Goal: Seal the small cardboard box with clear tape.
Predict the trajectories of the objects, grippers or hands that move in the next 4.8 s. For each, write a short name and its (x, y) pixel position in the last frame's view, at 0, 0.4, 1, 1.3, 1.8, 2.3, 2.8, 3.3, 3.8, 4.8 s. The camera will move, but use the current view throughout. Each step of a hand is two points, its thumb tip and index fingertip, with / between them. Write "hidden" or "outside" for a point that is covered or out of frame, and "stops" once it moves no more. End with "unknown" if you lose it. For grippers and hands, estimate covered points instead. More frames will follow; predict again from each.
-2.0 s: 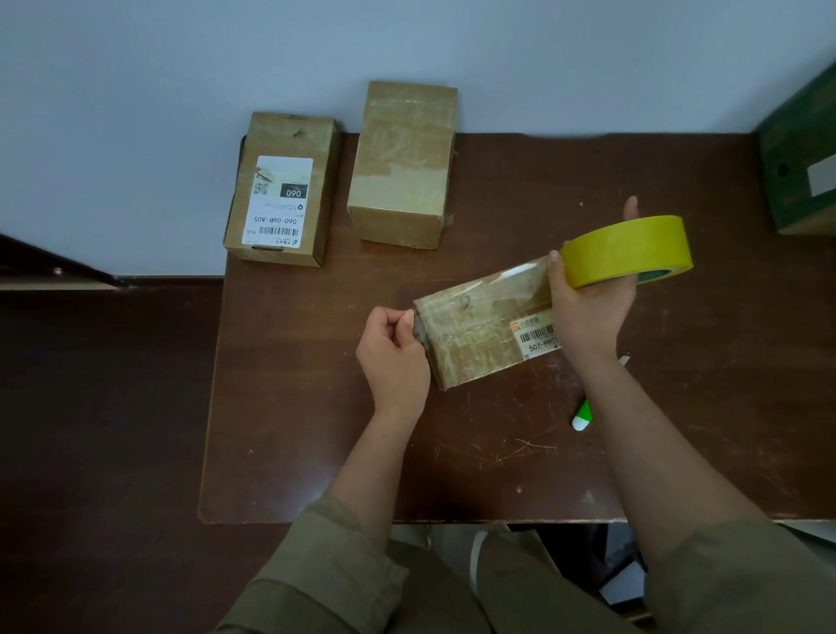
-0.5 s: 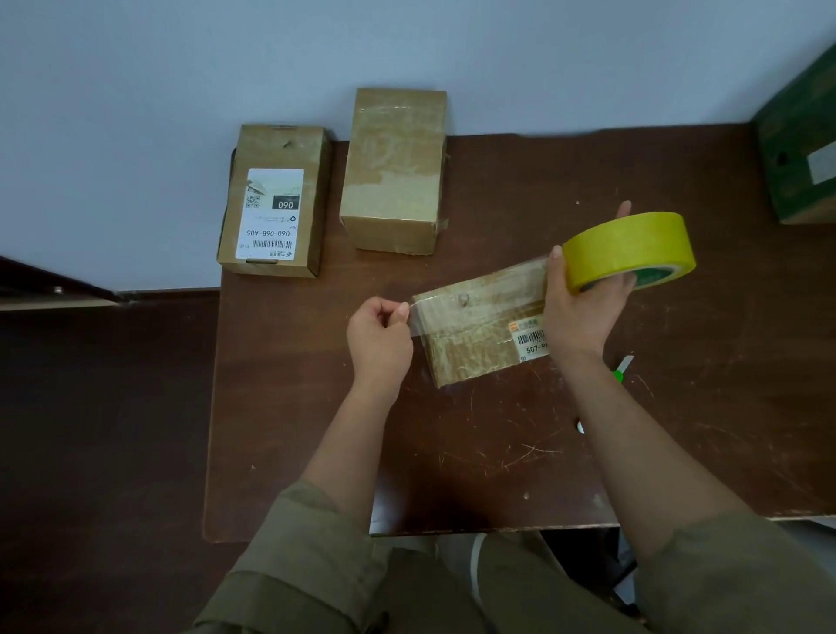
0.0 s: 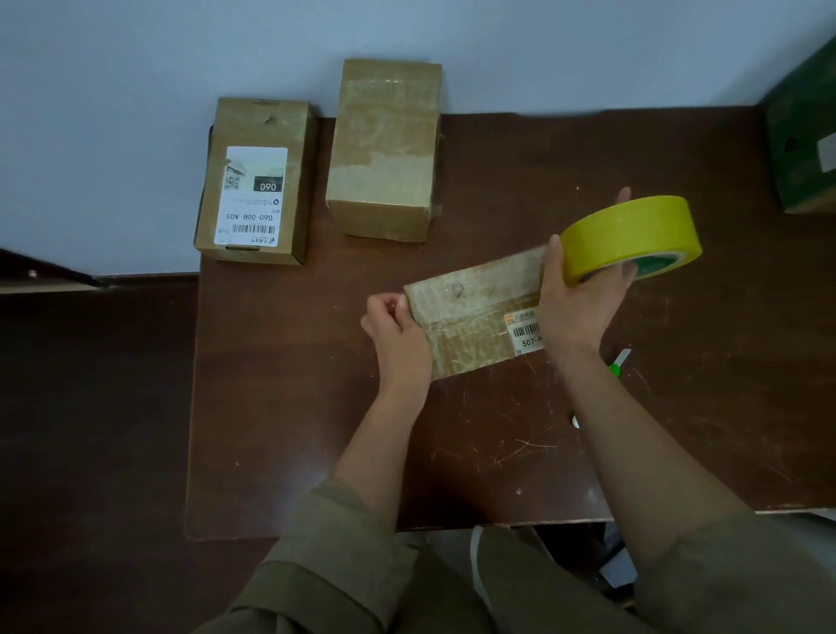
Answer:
left hand: (396, 299)/(407, 302) (384, 293)/(374, 271) (432, 273)/(433, 251) (441, 274)/(443, 271) (449, 274)/(443, 275) (451, 286)/(443, 280) (456, 278)/(442, 282) (448, 264)/(444, 283) (424, 258)/(441, 265) (474, 237)/(452, 289)
right hand: (559, 237)/(637, 203) (559, 240)/(633, 207) (559, 242)/(638, 210) (561, 241)/(636, 209) (562, 239)/(636, 209) (555, 237)/(624, 207) (552, 240)/(605, 214) (557, 237)/(627, 203) (557, 236)/(624, 201) (550, 238)/(558, 243)

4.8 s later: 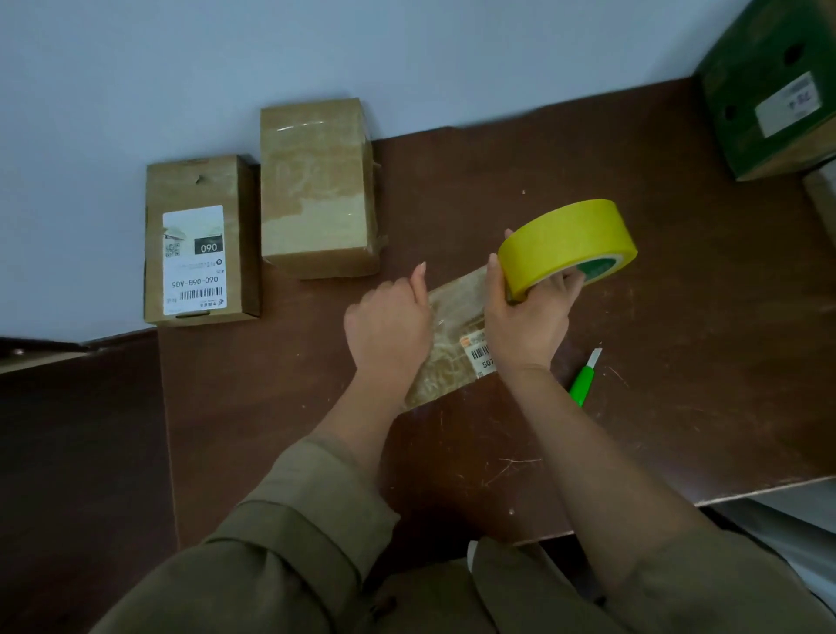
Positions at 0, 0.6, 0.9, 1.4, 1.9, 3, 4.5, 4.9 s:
small cardboard box with barcode label: (443, 341) (443, 342) (442, 345) (418, 367) (440, 357) (442, 352) (427, 359) (427, 358)
yellowish roll of clear tape: (567, 248) (563, 250) (562, 251) (541, 278) (534, 281) (578, 269) (564, 268) (568, 270)
left hand: (418, 268)/(409, 320) (453, 252)/(428, 295) (418, 237)/(436, 283) (348, 309)/(366, 323) (411, 303)/(399, 331) (409, 299)/(403, 329) (386, 332)/(379, 316) (357, 318)/(379, 320)
right hand: (493, 258)/(505, 258) (495, 258)/(502, 263) (496, 258)/(502, 261) (471, 285)/(479, 288) (474, 266)/(537, 217) (511, 267)/(582, 224) (503, 277)/(526, 278) (505, 277)/(530, 275)

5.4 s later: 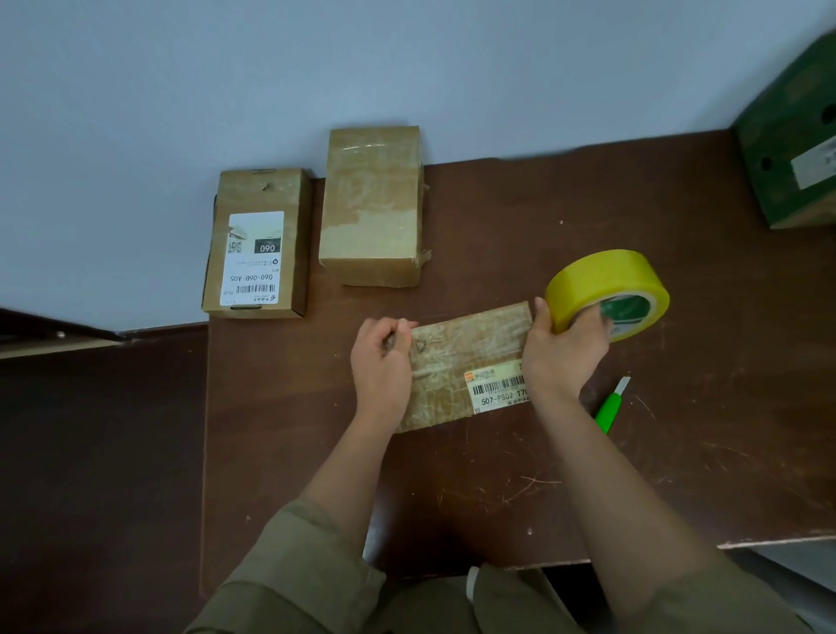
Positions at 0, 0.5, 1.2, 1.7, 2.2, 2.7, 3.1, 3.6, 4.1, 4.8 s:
small cardboard box with barcode label: (464, 367) (464, 366) (456, 366) (456, 361) (464, 354) (513, 314) (477, 326) (492, 316) stops
yellowish roll of clear tape: (606, 297) (609, 294) (613, 300) (621, 304) (614, 308) (575, 270) (528, 224) (630, 216) (665, 235) (681, 189)
left hand: (408, 323)/(418, 332) (397, 315)/(418, 324) (526, 289)/(490, 333) (545, 285)/(510, 306) (536, 256)/(510, 313) (569, 365)/(481, 219) (512, 368)/(457, 237) (520, 368)/(468, 238) (517, 370)/(467, 233) (522, 369)/(465, 230)
right hand: (544, 297)/(566, 299) (543, 296)/(566, 298) (545, 294)/(560, 312) (579, 290)/(571, 315) (588, 272)/(652, 252) unknown

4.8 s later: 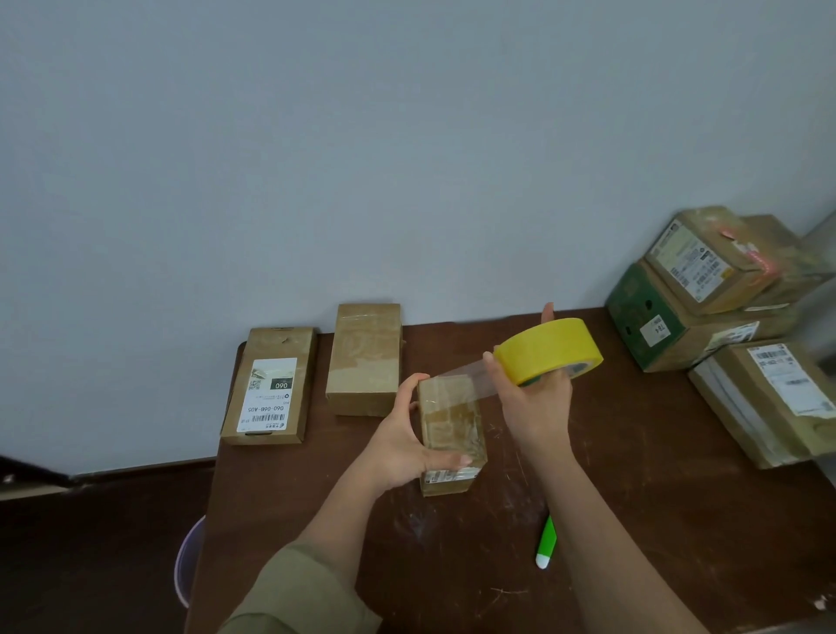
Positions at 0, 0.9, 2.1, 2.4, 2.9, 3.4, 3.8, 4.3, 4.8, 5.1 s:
small cardboard box with barcode label: (452, 429) (452, 427) (398, 432) (396, 459) (417, 474) (428, 479) stops
yellowish roll of clear tape: (547, 352) (542, 377) (466, 387) (407, 390) (381, 436) (492, 414) (514, 405) (534, 418) (527, 417) (524, 418)
left hand: (475, 464)/(433, 373) (471, 464)/(431, 371) (408, 351)/(404, 392) (348, 393)/(366, 415) (400, 522)/(362, 441) (400, 522)/(373, 454) stops
right hand: (489, 351)/(562, 304) (489, 374)/(552, 333) (414, 379)/(433, 352) (360, 394)/(366, 390) (334, 436)/(395, 376) (448, 406)/(505, 372) (467, 399)/(523, 369) (492, 414)/(532, 389) (488, 417)/(504, 410) (486, 418)/(501, 410)

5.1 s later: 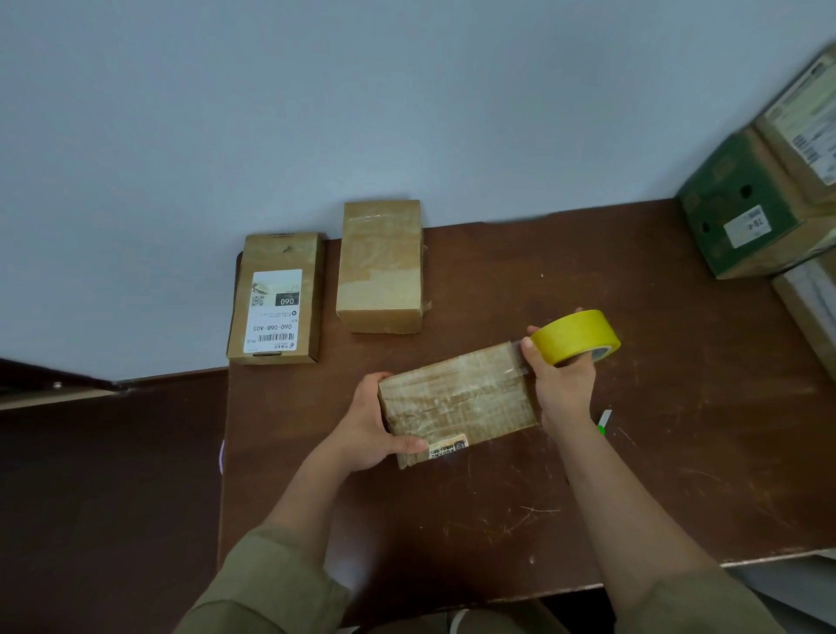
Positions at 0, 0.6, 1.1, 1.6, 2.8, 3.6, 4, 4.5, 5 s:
small cardboard box with barcode label: (458, 403) (459, 403) (459, 403) (455, 393) (454, 398) (487, 375) (483, 373) (470, 368) (454, 371)
yellowish roll of clear tape: (573, 340) (565, 340) (565, 341) (566, 339) (571, 357) (556, 285) (609, 274) (577, 295) (531, 320)
left hand: (424, 447)/(391, 375) (432, 408)/(386, 372) (432, 333)/(416, 374) (462, 326)/(450, 368) (507, 306)/(495, 338) (529, 357)/(476, 298) (515, 366)/(464, 304) (487, 367)/(448, 308) (468, 373)/(431, 318)
right hand: (525, 338)/(545, 331) (514, 340)/(560, 304) (514, 343)/(554, 308) (515, 341)/(548, 313) (546, 333)/(582, 304) (508, 262)/(586, 214) (546, 254)/(578, 236) (524, 275)/(596, 234) (481, 304)/(503, 275)

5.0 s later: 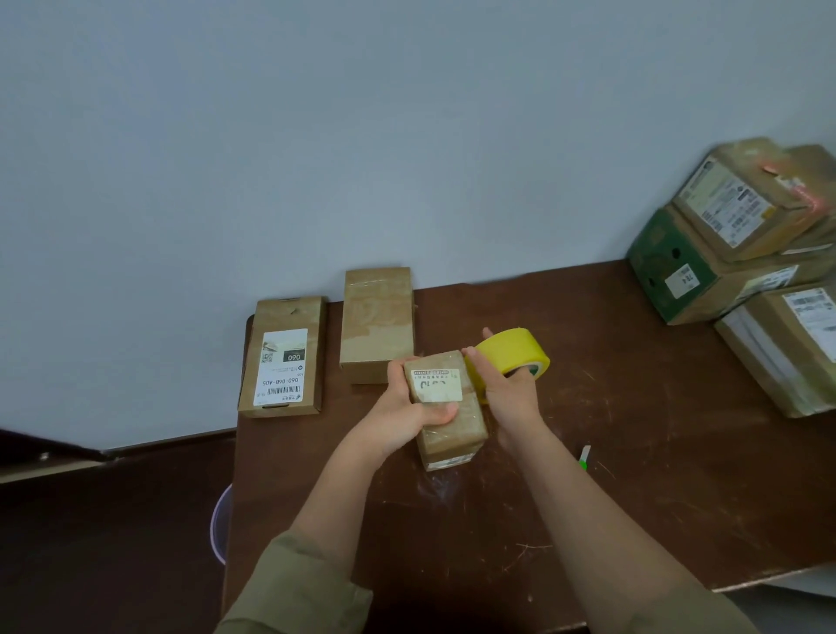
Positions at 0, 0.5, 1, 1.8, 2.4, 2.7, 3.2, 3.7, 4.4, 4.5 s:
small cardboard box with barcode label: (445, 409) (444, 420) (431, 442) (511, 418) (525, 412) (520, 414) (525, 402) (540, 403) stops
yellowish roll of clear tape: (508, 362) (503, 363) (493, 383) (496, 421) (513, 429) (519, 401) (518, 386) (563, 396) (564, 384) (555, 378)
left hand: (458, 409)/(424, 364) (438, 326)/(433, 363) (431, 353)/(427, 378) (477, 457)/(476, 421) (499, 453)/(490, 426) (496, 454)/(493, 415) (499, 430)/(490, 407) (524, 431)/(518, 407) (538, 421)/(538, 425) (539, 418)/(542, 414)
right hand: (465, 350)/(482, 326) (456, 361)/(456, 354) (480, 355)/(459, 352) (512, 389)/(488, 407) (505, 430)/(488, 418) (514, 407)/(497, 397) (525, 391)/(512, 387) (578, 391)/(539, 378) (543, 410)/(539, 388) (548, 381)/(540, 378)

